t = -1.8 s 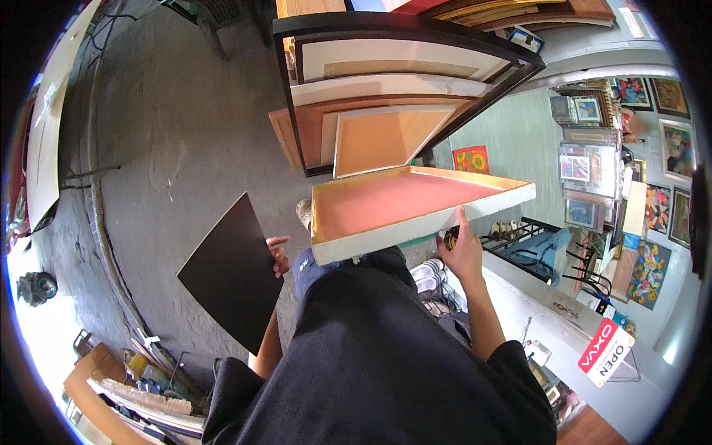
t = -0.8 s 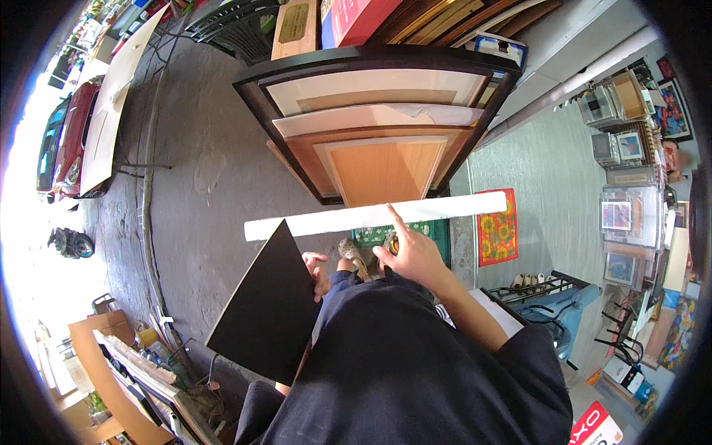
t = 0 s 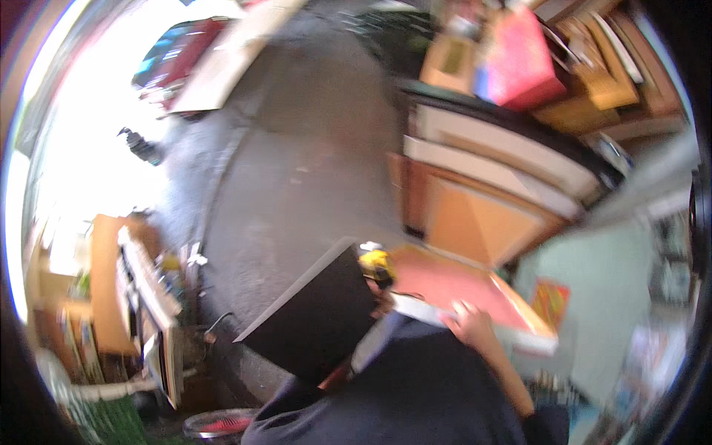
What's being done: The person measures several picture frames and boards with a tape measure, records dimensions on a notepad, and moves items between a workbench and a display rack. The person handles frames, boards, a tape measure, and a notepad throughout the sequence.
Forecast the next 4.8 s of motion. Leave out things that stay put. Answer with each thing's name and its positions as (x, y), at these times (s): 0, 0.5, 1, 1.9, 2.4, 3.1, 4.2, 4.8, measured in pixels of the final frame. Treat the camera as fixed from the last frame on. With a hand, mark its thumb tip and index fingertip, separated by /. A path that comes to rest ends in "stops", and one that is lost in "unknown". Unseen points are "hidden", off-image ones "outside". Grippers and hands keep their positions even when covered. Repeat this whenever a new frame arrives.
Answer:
stretched canvas portrait painting: (462, 293) (434, 285) (459, 292) (593, 357) (647, 352) (684, 305) (693, 204) (675, 161)
white note board with black back: (314, 317) (261, 323) (289, 294) (404, 290) (525, 301) (631, 280) (664, 228) (652, 235)
yellow and black tape measure: (376, 266) (295, 265) (311, 311) (414, 311) (530, 314) hidden (664, 228) (651, 234)
left hand: (372, 277)/(379, 287) (274, 282)/(289, 289) (298, 307)/(304, 310) (444, 300)/(442, 304) (537, 313)/(532, 312) (634, 288)/(629, 284) (666, 228)/(662, 230) (655, 240)/(655, 245)
right hand: (441, 317)/(455, 311) (442, 292)/(462, 296) (454, 300)/(472, 313) (631, 359)/(619, 372) unknown

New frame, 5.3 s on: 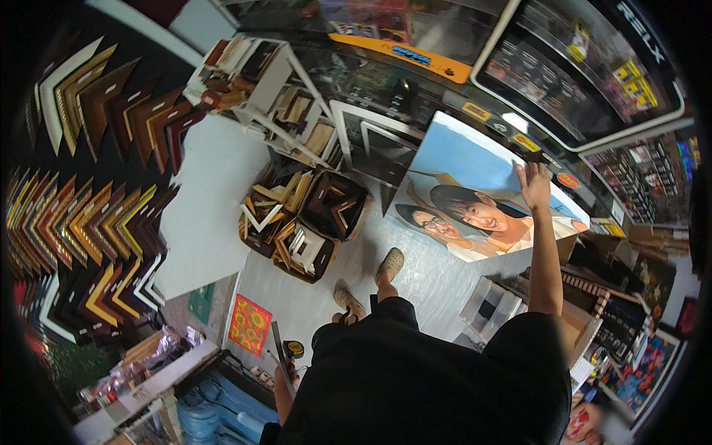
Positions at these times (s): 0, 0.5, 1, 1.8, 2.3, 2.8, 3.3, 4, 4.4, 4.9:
stretched canvas portrait painting: (481, 195) (435, 237) (435, 237) (435, 237) (435, 237) (435, 237) hidden hidden hidden hidden
white note board with black back: (283, 358) (305, 360) (295, 387) (193, 385) (166, 353) (147, 339) (135, 312) (105, 221) (103, 212) (94, 202)
yellow and black tape measure: (294, 349) (277, 343) (250, 383) (167, 378) (141, 348) hidden hidden (102, 295) (100, 283) (104, 281)
white marker pen: (274, 358) (270, 355) (245, 391) (183, 391) (141, 342) (123, 316) (119, 284) (87, 216) (86, 212) hidden
left hand: (287, 358)/(292, 363) (277, 355)/(289, 355) (246, 391)/(255, 389) (183, 389)/(186, 384) (142, 342)/(147, 342) (127, 318)/(128, 319) (123, 293)/(122, 291) (91, 217)/(92, 213) (90, 212)/(91, 207) (91, 209)/(93, 203)
right hand: (518, 167)/(528, 166) (383, 252)/(382, 245) (244, 375)/(254, 379) (159, 371)/(163, 375) (140, 348)/(138, 343) (123, 321)/(124, 317) (122, 296)/(124, 293) (145, 316)/(146, 316) (145, 307)/(146, 306) (140, 296)/(141, 296)

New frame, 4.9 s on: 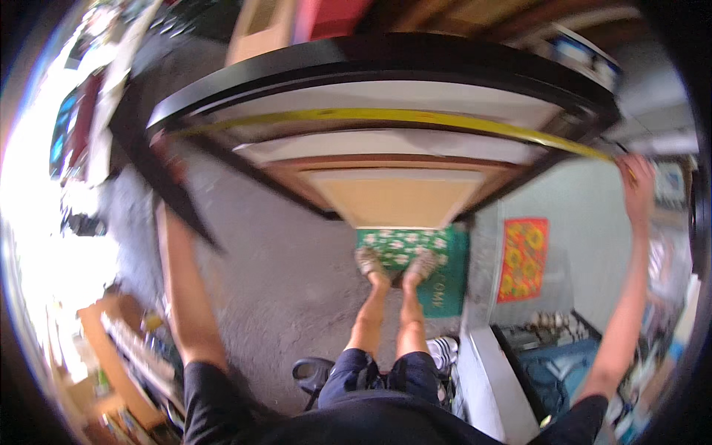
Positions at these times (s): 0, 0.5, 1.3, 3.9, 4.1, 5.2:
white note board with black back: (158, 169) (151, 175) (153, 166) (290, 237) stops
yellow and black tape measure: (626, 162) (632, 152) (621, 140) (284, 149) (286, 145) (163, 13)
left hand: (169, 150)/(171, 136) (186, 170)/(188, 159) (207, 169)/(209, 162) (344, 222)/(348, 219) (346, 218)/(347, 216) (341, 214)/(341, 213)
right hand: (623, 162)/(624, 159) (618, 140)/(618, 137) (615, 138)/(617, 144) (310, 137)/(299, 128) (318, 122)/(297, 114) (144, 126)/(144, 119)

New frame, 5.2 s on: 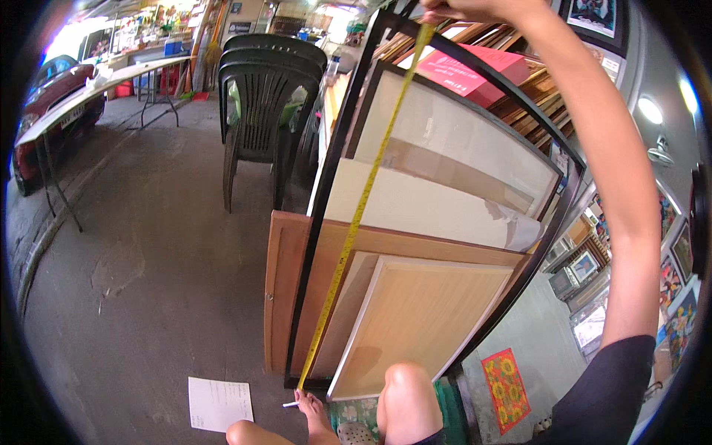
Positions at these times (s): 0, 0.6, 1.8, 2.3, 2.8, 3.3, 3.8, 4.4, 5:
white note board with black back: (219, 405) (219, 405) (219, 405) (219, 405) (219, 405) (219, 405) (228, 405) (176, 412) hidden
yellow and black tape measure: (434, 13) (415, 16) (405, 10) (416, 23) (466, 144) (346, 413) (326, 424) (312, 428) (208, 430)
white marker pen: (293, 404) (297, 405) (290, 406) (299, 407) (305, 394) (199, 389) (194, 410) (144, 433) hidden
left hand: (293, 389)/(293, 387) (299, 390)/(298, 389) (293, 390)/(295, 389) (302, 393)/(304, 392) (318, 383)/(318, 378) (210, 389)/(203, 394) (218, 418)/(188, 419) (162, 440)/outside unknown
right hand: (439, 14)/(445, 14) (428, 12)/(403, 9) (419, 10)/(416, 12) (425, 27)/(423, 24) (446, 225)/(400, 171) (337, 426)/(313, 387) (316, 437)/(303, 411) (285, 411)/(297, 419) (171, 391)/(190, 413)

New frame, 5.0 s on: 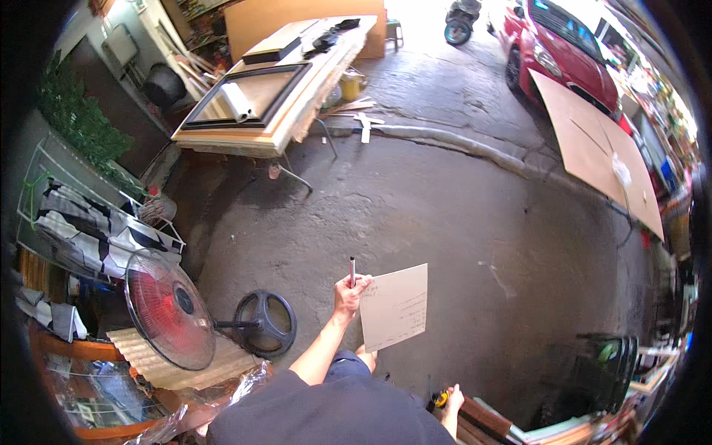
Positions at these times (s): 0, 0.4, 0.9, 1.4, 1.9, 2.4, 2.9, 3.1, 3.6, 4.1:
white note board with black back: (394, 306) (348, 183) (376, 118) (485, 108) (542, 128) (568, 146) stops
yellow and black tape measure: (442, 398) (446, 332) (401, 163) (472, 135) (579, 162) (594, 163) stops
white marker pen: (353, 273) (283, 178) (319, 93) (464, 85) (532, 106) (555, 128) (568, 121) (590, 129) (569, 136) (566, 136)
left hand: (369, 277)/(369, 280) (296, 172)/(301, 178) (332, 91)/(336, 96) (469, 89)/(468, 93) (535, 111)/(534, 114) (555, 129)/(553, 131) (561, 116)/(558, 120) (539, 110)/(534, 112) (495, 119)/(490, 118) (509, 122)/(505, 121)
right hand: (457, 384)/(447, 389) (452, 306)/(441, 322) (396, 148)/(393, 156) (476, 125)/(471, 129) (579, 155)/(582, 159) (590, 154)/(598, 161) (568, 116)/(566, 112) (588, 130)/(585, 128) (568, 136)/(568, 137) (567, 136)/(566, 137)

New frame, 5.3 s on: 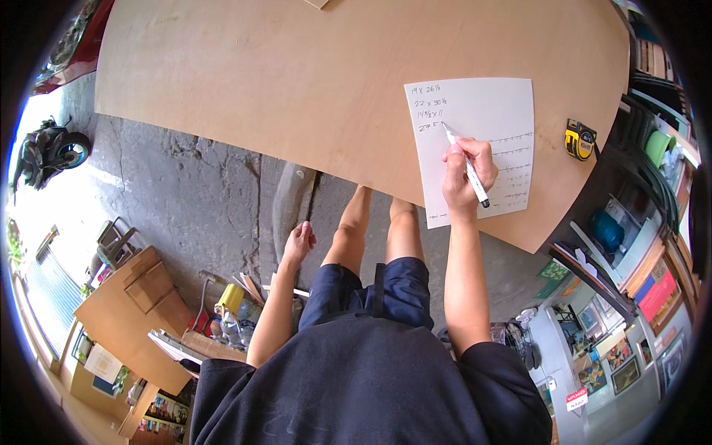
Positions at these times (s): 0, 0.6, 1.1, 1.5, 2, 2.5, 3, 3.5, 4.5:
white marker pen: (467, 166) (466, 160) (472, 163) (481, 158) (486, 159) (488, 160) (490, 161) (492, 162) (479, 337)
left hand: (307, 220)/(310, 234) (308, 211)/(310, 226) (306, 212)/(310, 227) (307, 212)/(311, 228) (307, 212)/(312, 227) (307, 212)/(312, 226) (308, 212)/(312, 227) (309, 213)/(312, 227) (377, 315)/(390, 296)
right hand: (459, 147)/(458, 146) (459, 142)/(457, 140) (466, 140)/(463, 140) (473, 138)/(471, 137) (479, 141)/(477, 141) (483, 138)/(479, 137) (485, 139)/(482, 138) (487, 140)/(484, 139) (506, 409)/(438, 358)

